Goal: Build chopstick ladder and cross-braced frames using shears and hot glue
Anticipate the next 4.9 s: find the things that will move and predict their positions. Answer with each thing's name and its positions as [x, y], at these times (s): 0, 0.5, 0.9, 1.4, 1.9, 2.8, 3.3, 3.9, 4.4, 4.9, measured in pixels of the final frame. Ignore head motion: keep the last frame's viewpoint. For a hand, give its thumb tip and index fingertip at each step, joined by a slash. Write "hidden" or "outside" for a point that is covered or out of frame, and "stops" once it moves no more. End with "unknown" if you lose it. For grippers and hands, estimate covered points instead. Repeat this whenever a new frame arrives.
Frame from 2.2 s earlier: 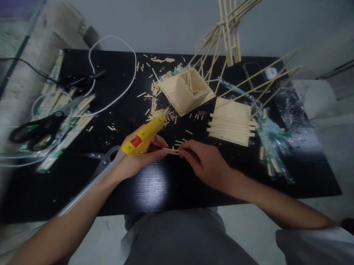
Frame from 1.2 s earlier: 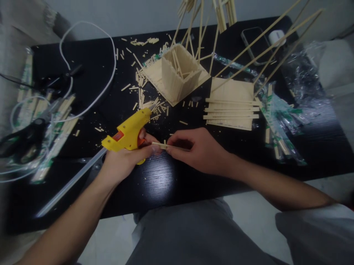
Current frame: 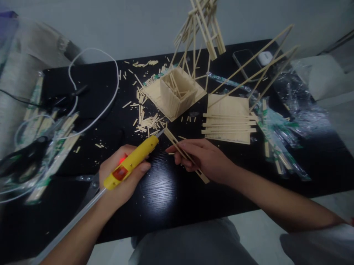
yellow hot glue gun: [133, 160] [126, 159] [132, 166] [137, 166] [137, 166] [138, 166] [138, 166] [137, 167] [138, 169] [143, 173]
joined pair of wooden chopsticks: [186, 155] [179, 160] [184, 155] [182, 155] [183, 154] [183, 154] [183, 154] [183, 156] [183, 158] [183, 159]
left hand: [149, 160]/[143, 158] [145, 157]/[143, 154] [149, 162]/[142, 169] [152, 163]/[138, 174] [152, 163]/[140, 173] [153, 163]/[140, 173] [152, 163]/[139, 173] [152, 164]/[140, 173] [153, 166]/[149, 167] [155, 167]/[151, 165]
right hand: [174, 142]/[167, 153] [169, 150]/[162, 159] [173, 143]/[166, 150] [173, 144]/[168, 152] [174, 145]/[170, 131] [174, 144]/[172, 133] [173, 144]/[172, 134] [173, 145]/[170, 135] [173, 145]/[180, 151] [173, 145]/[180, 154]

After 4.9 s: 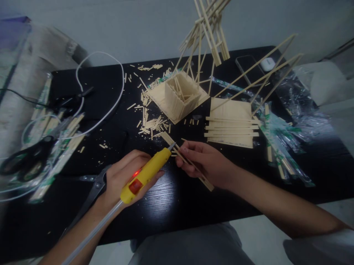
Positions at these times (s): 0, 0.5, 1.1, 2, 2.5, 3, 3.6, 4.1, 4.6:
yellow hot glue gun: [147, 174] [134, 173] [139, 174] [143, 174] [143, 174] [142, 173] [144, 171] [145, 170] [114, 153]
joined pair of wooden chopsticks: [187, 161] [187, 159] [183, 146] [182, 146] [182, 146] [183, 147] [181, 147] [186, 155] [184, 163]
left hand: [159, 168]/[155, 167] [151, 167]/[147, 165] [155, 168]/[148, 168] [159, 169]/[148, 175] [158, 169]/[148, 174] [158, 169]/[149, 173] [158, 168]/[154, 167] [159, 166]/[155, 166] [146, 152]/[138, 155]
right hand: [178, 147]/[183, 156] [177, 149]/[183, 154] [174, 154]/[181, 149] [175, 154]/[179, 151] [178, 151]/[179, 150] [178, 150]/[177, 147] [174, 153]/[175, 151] [177, 150]/[175, 150] [173, 158]/[175, 158]

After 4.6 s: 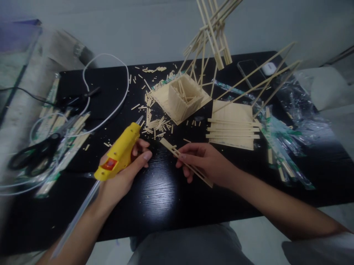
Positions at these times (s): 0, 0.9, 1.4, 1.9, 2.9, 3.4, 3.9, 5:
yellow hot glue gun: [119, 151] [132, 150] [139, 155] [140, 156] [116, 146] [99, 147] [118, 171] [172, 151]
joined pair of wooden chopsticks: [186, 162] [177, 166] [175, 169] [174, 170] [176, 153] [168, 138] [175, 148] [200, 168]
left hand: [150, 151]/[142, 153] [159, 156]/[146, 160] [167, 163]/[152, 167] [168, 164]/[153, 166] [148, 148]/[134, 152] [138, 145]/[123, 150] [152, 162]/[135, 167] [172, 156]/[168, 157]
right hand: [175, 157]/[177, 157] [170, 172]/[170, 170] [172, 170]/[172, 173] [172, 172]/[172, 175] [220, 135]/[230, 146] [204, 128]/[204, 125] [189, 132]/[186, 139] [189, 146]/[186, 140]

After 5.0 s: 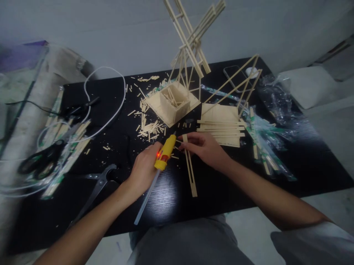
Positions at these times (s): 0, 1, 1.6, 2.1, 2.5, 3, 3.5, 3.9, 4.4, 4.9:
yellow hot glue gun: [165, 152] [148, 146] [143, 146] [146, 154] [148, 156] [135, 155] [130, 157] [128, 160] [133, 158] [134, 157]
joined pair of wooden chopsticks: [190, 166] [179, 169] [182, 170] [181, 165] [178, 162] [171, 157] [169, 158] [166, 159] [180, 172] [182, 171]
short wooden stick piece: hidden [162, 153] [164, 150] [169, 155] [168, 155] [165, 156] [165, 161] hidden hidden hidden
left hand: [166, 157]/[162, 157] [161, 155]/[156, 152] [162, 153]/[151, 152] [166, 158]/[155, 159] [165, 158]/[154, 159] [165, 157]/[153, 158] [161, 159]/[150, 161] [158, 159]/[150, 162] [163, 160]/[151, 163] [164, 160]/[152, 162]
right hand: [179, 145]/[178, 140] [174, 159]/[178, 151] [172, 157]/[181, 152] [169, 163]/[173, 157] [170, 163]/[170, 156] [169, 168]/[167, 161] [172, 169]/[170, 164] [171, 169]/[168, 164] [170, 160]/[172, 170] [170, 160]/[172, 168]

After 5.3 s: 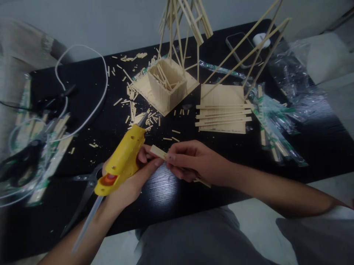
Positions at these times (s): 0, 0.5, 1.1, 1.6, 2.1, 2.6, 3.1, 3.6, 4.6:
yellow hot glue gun: [122, 159] [126, 168] [123, 172] [126, 166] [127, 166] [125, 165] [126, 165] [130, 164] [138, 162]
joined pair of wooden chopsticks: [178, 166] [179, 167] [181, 168] [182, 171] [179, 183] [178, 185] [178, 185] [187, 159] [181, 134]
right hand: [163, 161]/[172, 169] [164, 161]/[170, 171] [164, 158]/[170, 170] [165, 152]/[169, 167] [164, 158]/[166, 175] [164, 160]/[166, 176] [164, 160]/[165, 176] [172, 140]/[171, 148] [174, 139]/[172, 138]

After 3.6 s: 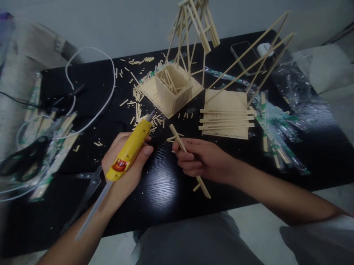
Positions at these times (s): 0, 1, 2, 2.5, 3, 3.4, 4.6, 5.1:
yellow hot glue gun: [135, 164] [142, 163] [144, 164] [142, 163] [144, 164] [147, 163] hidden [134, 151]
joined pair of wooden chopsticks: [190, 161] [186, 137] [186, 139] [186, 139] [190, 146] [191, 149] [188, 161] [186, 162]
short wooden stick piece: [171, 141] hidden hidden hidden hidden hidden [166, 146] [168, 145]
right hand: [176, 142]/[175, 150] [179, 142]/[176, 140] [178, 143]/[174, 142] [178, 143]/[175, 142] [180, 142]/[175, 142] [179, 141]/[175, 145] [174, 147]/[171, 157] [174, 147]/[169, 159]

